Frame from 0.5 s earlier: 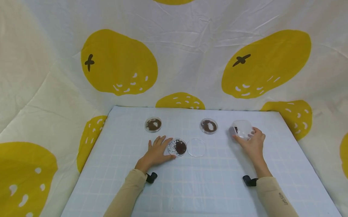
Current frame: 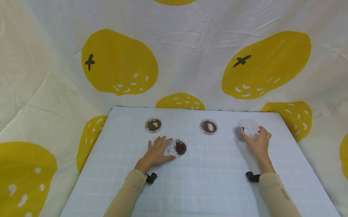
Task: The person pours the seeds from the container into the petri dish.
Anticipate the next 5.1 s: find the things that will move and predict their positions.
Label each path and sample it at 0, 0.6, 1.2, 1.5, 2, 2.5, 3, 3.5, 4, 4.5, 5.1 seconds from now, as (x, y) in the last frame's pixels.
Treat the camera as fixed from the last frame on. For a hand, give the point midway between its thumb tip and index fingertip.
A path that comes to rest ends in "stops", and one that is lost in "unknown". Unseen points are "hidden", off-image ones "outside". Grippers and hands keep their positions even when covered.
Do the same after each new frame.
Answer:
right hand: (252, 131) (253, 131) (258, 131) (250, 131) (225, 134) (211, 138) (203, 149) (200, 150) (200, 150) (198, 148) (193, 146)

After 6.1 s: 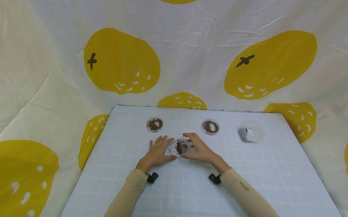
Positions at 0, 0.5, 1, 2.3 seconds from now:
clear petri dish lid: (186, 146) (181, 146) (179, 146) (177, 148)
right hand: (181, 146) (179, 145) (177, 147) (174, 148)

